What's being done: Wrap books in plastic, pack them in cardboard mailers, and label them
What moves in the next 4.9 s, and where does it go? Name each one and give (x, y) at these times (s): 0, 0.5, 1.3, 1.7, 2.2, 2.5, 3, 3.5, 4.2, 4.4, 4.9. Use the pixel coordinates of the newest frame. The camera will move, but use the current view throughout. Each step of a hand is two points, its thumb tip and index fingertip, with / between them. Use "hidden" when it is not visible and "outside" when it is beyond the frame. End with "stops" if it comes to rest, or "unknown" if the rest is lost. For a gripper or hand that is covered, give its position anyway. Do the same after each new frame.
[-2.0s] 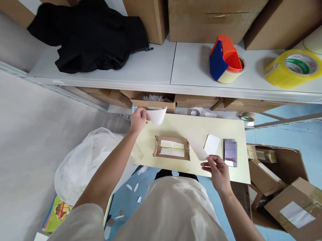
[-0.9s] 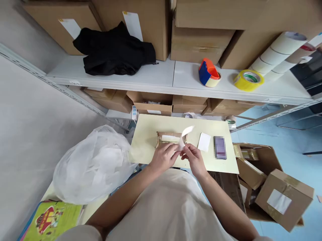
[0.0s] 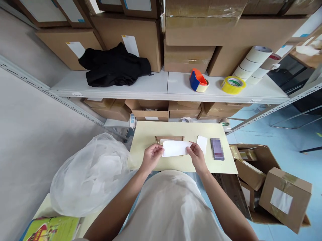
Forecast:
white adhesive label: (176, 148) (170, 157) (170, 145) (170, 145) (170, 143) (172, 145) (170, 148) (171, 148) (249, 173) (274, 172) (263, 161)
small taped cardboard mailer: (170, 140) (170, 140) (170, 144) (170, 144) (170, 143) (170, 145) (170, 148) (171, 148) (250, 174) (276, 172) (264, 163)
left hand: (164, 149)/(163, 150) (158, 156)/(158, 158) (160, 146)/(158, 144) (160, 146)/(155, 140) (168, 151)/(170, 142) (167, 150)/(166, 140) (159, 149)/(152, 139) (161, 148)/(160, 146) (236, 161)/(233, 156) (265, 161)/(260, 152) (239, 166)/(234, 159)
right hand: (188, 147)/(189, 145) (181, 155)/(181, 159) (179, 144)/(179, 146) (178, 145)/(181, 143) (166, 153)/(171, 141) (172, 153)/(178, 143) (174, 160)/(182, 147) unknown

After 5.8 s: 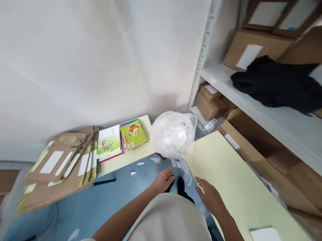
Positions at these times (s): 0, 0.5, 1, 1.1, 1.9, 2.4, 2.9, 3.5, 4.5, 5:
white and green picture book: (109, 142) (109, 142) (109, 142) (109, 142) (109, 142) (104, 149) (100, 150) (173, 176) (242, 197) (258, 205)
left hand: (174, 178)/(176, 173) (146, 184)/(145, 180) (109, 172)/(109, 169) (106, 169)/(106, 167) (102, 157)/(99, 154) (91, 160)/(96, 160) (85, 166)/(92, 159) (152, 178)/(161, 169) (213, 173)/(211, 174) (225, 174)/(223, 175)
right hand: (197, 187)/(194, 179) (176, 169)/(171, 165) (140, 170)/(137, 168) (135, 167)/(131, 165) (117, 152)/(112, 149) (115, 155)/(106, 156) (108, 167)/(105, 159) (198, 177)/(208, 169) (307, 232)/(302, 228) outside

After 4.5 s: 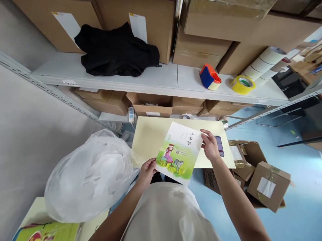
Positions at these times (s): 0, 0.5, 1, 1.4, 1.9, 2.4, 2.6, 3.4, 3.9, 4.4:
white and green picture book: (179, 153) (186, 149) (187, 139) (188, 140) (194, 141) (194, 147) (190, 151) (189, 140) (188, 143) (183, 142)
left hand: (157, 162)/(159, 160) (162, 152)/(164, 151) (172, 155)/(170, 147) (169, 152)/(167, 147) (173, 159)/(170, 154) (171, 158)/(167, 154) (173, 158)/(174, 156) (172, 155)/(169, 147) (171, 153)/(166, 139) (168, 152)/(164, 140)
right hand: (202, 134)/(201, 132) (207, 131)/(209, 123) (200, 119)/(199, 116) (213, 123)/(206, 118) (218, 121)/(214, 118) (217, 125)/(213, 117) (212, 124)/(208, 121) (217, 128)/(208, 124) (205, 150)/(202, 136) (202, 147)/(197, 138)

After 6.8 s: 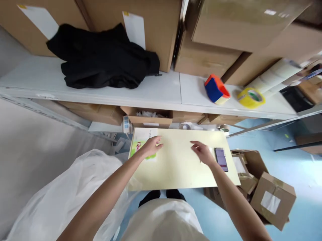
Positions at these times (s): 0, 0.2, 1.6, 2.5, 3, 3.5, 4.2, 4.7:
orange and blue tape dispenser: (217, 90) (217, 90) (208, 147) (194, 158) (194, 159) (198, 156) (196, 160) (196, 160)
left hand: (162, 144)/(163, 137) (196, 120)/(192, 112) (211, 157)/(205, 148) (196, 168)/(192, 160) (196, 167)/(190, 158) (171, 184)/(168, 176) (87, 227)/(91, 223) outside
right hand: (192, 146)/(190, 142) (232, 111)/(231, 108) (218, 157)/(216, 151) (201, 170)/(202, 162) (204, 168)/(206, 161) (197, 163)/(196, 154) (112, 209)/(98, 209) (43, 232)/(45, 231)

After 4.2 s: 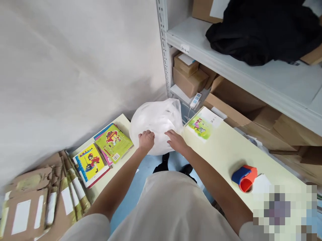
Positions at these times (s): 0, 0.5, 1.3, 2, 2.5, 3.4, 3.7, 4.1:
translucent white wrapping sheet: hidden (146, 126) (161, 109) (181, 124) (176, 130) (165, 135) (175, 140) (201, 156)
left hand: (154, 138)/(155, 138) (144, 128)/(144, 125) (150, 96)/(154, 91) (149, 106)/(152, 109) (152, 103)/(150, 109) (147, 114)/(147, 113) (159, 117)/(158, 118) (191, 138)/(191, 129)
right hand: (169, 141)/(164, 135) (150, 120)/(149, 120) (165, 95)/(162, 90) (224, 113)/(225, 119) (219, 142)/(209, 144) (197, 144)/(192, 146) (205, 151)/(202, 154) (226, 171)/(221, 173)

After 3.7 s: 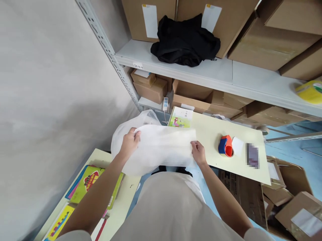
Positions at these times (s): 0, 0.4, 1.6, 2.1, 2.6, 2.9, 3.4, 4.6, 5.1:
white and green picture book: (181, 119) (181, 119) (183, 119) (186, 111) (215, 128) (205, 144) (205, 145) (197, 138) (196, 141)
translucent white wrapping sheet: (165, 146) (191, 148) (189, 138) (189, 138) (189, 138) (189, 138) (189, 138) (196, 138) (196, 140)
left hand: (141, 133)/(140, 134) (177, 137)/(174, 129) (174, 127)/(173, 124) (175, 119)/(176, 115) (196, 138)/(193, 132) (197, 152)/(194, 145) (195, 158)/(194, 147) (190, 137)/(187, 138) (189, 148)/(189, 143)
right hand: (192, 142)/(191, 146) (213, 149)/(211, 153) (187, 127)/(189, 125) (191, 118)/(193, 117) (223, 138)/(223, 135) (213, 152)/(212, 150) (210, 154)/(211, 149) (192, 149)/(192, 142) (203, 150)/(204, 145)

